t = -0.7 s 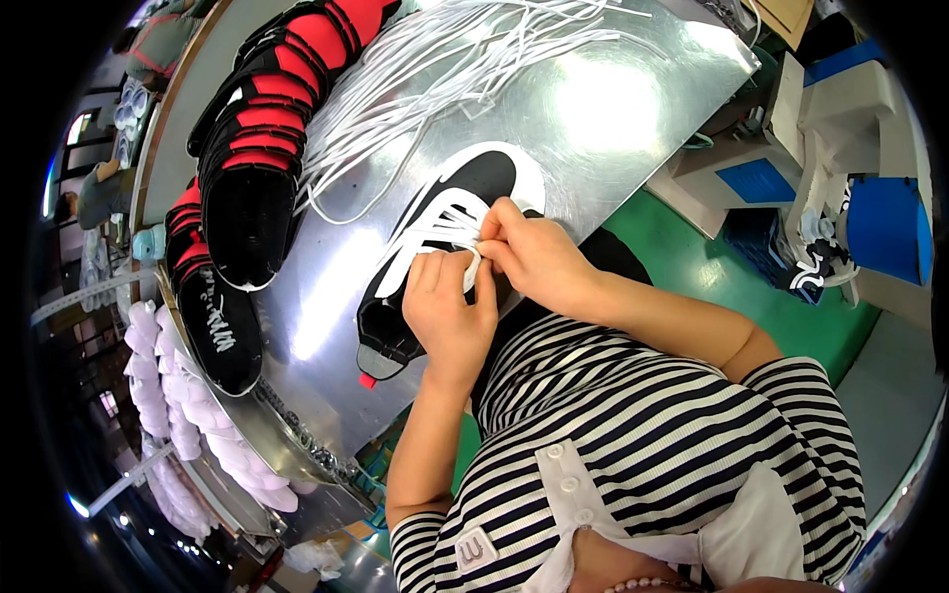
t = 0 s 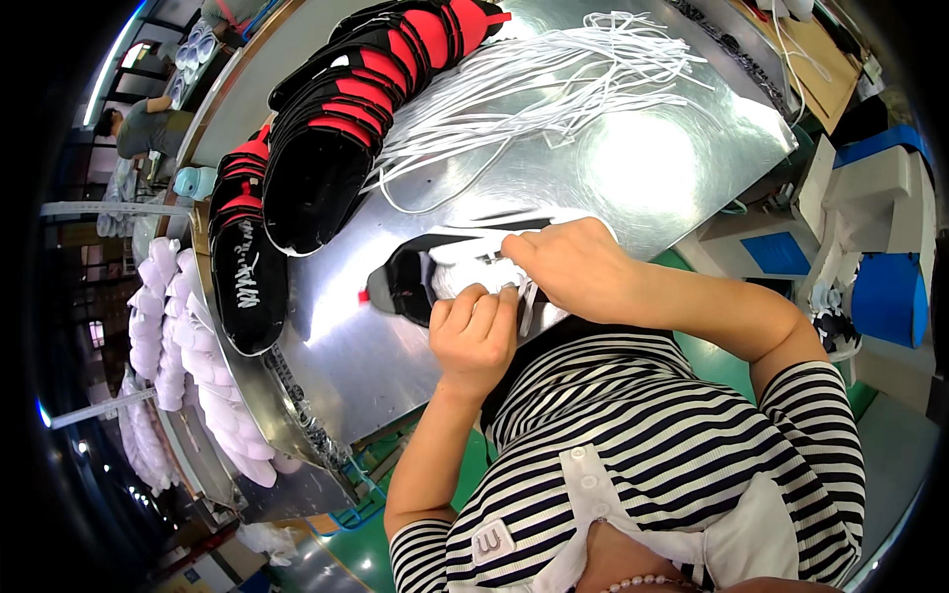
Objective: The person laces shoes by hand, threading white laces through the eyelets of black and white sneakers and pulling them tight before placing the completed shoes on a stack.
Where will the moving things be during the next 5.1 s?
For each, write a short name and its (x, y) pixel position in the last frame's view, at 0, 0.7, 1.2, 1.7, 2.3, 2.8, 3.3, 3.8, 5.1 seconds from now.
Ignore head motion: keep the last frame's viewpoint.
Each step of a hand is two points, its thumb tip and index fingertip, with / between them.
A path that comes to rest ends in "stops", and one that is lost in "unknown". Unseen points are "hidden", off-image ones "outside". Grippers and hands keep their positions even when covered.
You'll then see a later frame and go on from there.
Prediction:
black and white sneaker: (486, 273) (513, 265) (497, 278) (500, 276) (498, 274) (511, 275) (521, 261) (509, 244) (506, 247)
white shoelace: (506, 273) (559, 235) (521, 273) (529, 274) (521, 278) (539, 268) (534, 265) (522, 243) (516, 241)
left hand: (508, 297)/(508, 292) (531, 304)/(523, 287) (490, 255)/(459, 239) (513, 267)/(472, 245) (495, 271)/(469, 243) (520, 286)/(485, 238) (487, 243)/(475, 225) (502, 287)/(481, 263) (524, 286)/(512, 270)
right hand: (539, 273)/(519, 255) (598, 103)/(588, 89) (509, 246)/(503, 236) (535, 252)/(541, 243) (521, 257)/(516, 233) (554, 239)/(545, 220) (541, 320)/(534, 319) (558, 289)/(556, 278) (528, 273)/(541, 272)

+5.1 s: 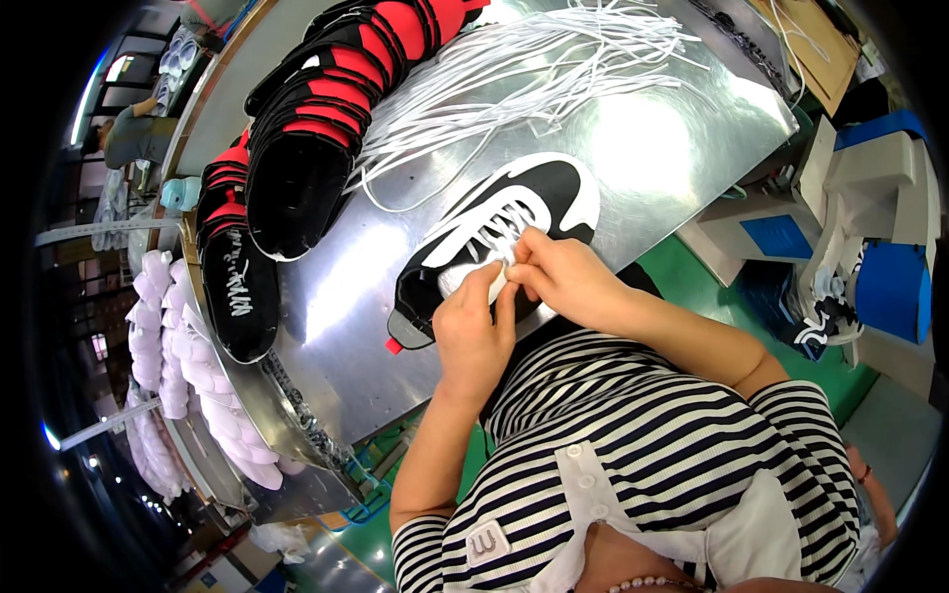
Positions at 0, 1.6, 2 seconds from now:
black and white sneaker: (494, 243) (390, 332) (258, 329)
white shoelace: (504, 237) (397, 317) hidden
left hand: (514, 283)/(501, 268) (374, 352)/(352, 317) (277, 328)/(258, 305)
right hand: (518, 270)/(531, 267) (578, 242)/(576, 235) outside

